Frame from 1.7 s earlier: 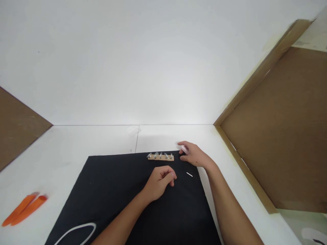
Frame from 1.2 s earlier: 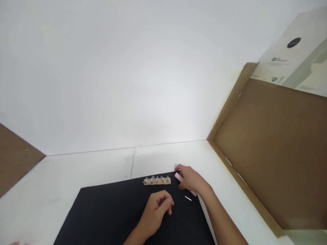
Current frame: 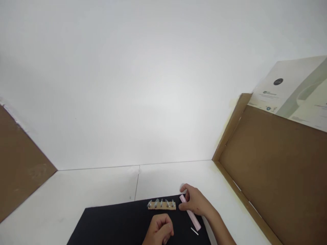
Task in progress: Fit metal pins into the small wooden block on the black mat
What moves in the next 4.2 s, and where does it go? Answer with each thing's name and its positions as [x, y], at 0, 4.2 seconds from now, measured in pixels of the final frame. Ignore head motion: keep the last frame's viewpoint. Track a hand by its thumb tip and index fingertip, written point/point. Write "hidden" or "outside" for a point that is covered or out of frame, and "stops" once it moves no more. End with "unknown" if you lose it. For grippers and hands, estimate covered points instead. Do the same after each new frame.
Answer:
left hand: [172, 222]/[170, 234] outside
right hand: [183, 209]/[181, 193] [196, 239]/[192, 233]

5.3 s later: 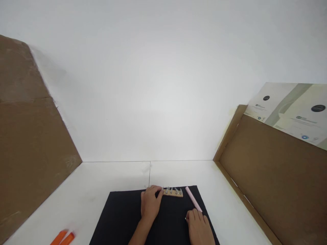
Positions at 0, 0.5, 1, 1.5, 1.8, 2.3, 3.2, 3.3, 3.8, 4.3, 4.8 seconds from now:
small thin white stick: [186, 219] [177, 204] [168, 189] [157, 191] [158, 189] [158, 189] [159, 186] stops
small wooden block with pins: [172, 193] [170, 190] [170, 186] [175, 185] stops
left hand: [161, 189]/[163, 191] [162, 187]/[164, 189] [162, 187]/[163, 187] [156, 181]/[156, 182] [157, 182]/[157, 182] [157, 182]/[156, 181] [157, 185]/[158, 183] stops
right hand: [192, 216]/[188, 219] [175, 208]/[171, 211] [170, 192]/[167, 191] [158, 195]/[156, 195] [159, 194]/[155, 191] [159, 192]/[157, 192] [161, 190]/[159, 190] stops

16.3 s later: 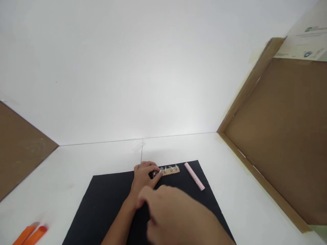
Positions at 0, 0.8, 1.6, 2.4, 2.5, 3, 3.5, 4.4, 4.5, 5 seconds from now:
small thin white stick: hidden hidden [148, 166] [150, 163] [152, 161] [149, 167] [153, 163] [153, 160] [154, 160] [152, 164]
metal pin with clear tip: [158, 171] [155, 165] [148, 162] [149, 163] stops
left hand: [160, 172]/[160, 173] [155, 165]/[154, 166] [147, 164]/[147, 162] [148, 163]/[149, 163] [149, 163]/[149, 163] [149, 164]/[149, 164] [149, 163]/[149, 163] [151, 165]/[152, 164] stops
right hand: [153, 217]/[141, 205] [174, 195]/[165, 182] [149, 168]/[149, 167] [153, 165]/[152, 164] [154, 162]/[154, 161] [153, 169]/[152, 169] [154, 164]/[155, 164] [154, 162]/[155, 163] [155, 162]/[156, 163] [154, 167]/[156, 168]

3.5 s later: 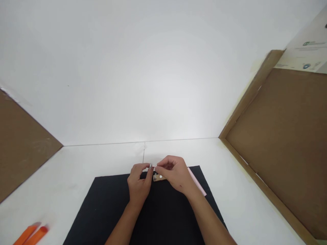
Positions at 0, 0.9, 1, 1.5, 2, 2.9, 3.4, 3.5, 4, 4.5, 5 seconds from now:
small thin white stick: [155, 167] [155, 164] [156, 164] [154, 167] [155, 174] [152, 170] [155, 167] [152, 170] [155, 165] stops
right hand: [156, 167]/[157, 167] [156, 166]/[157, 167] [157, 166]/[158, 166] [156, 171]/[158, 172] [158, 177]/[159, 177] [155, 175]/[156, 174] [156, 171]/[157, 170] [154, 174]/[155, 172] [156, 168]/[157, 169] [155, 172]/[156, 172] [156, 171]/[158, 170]

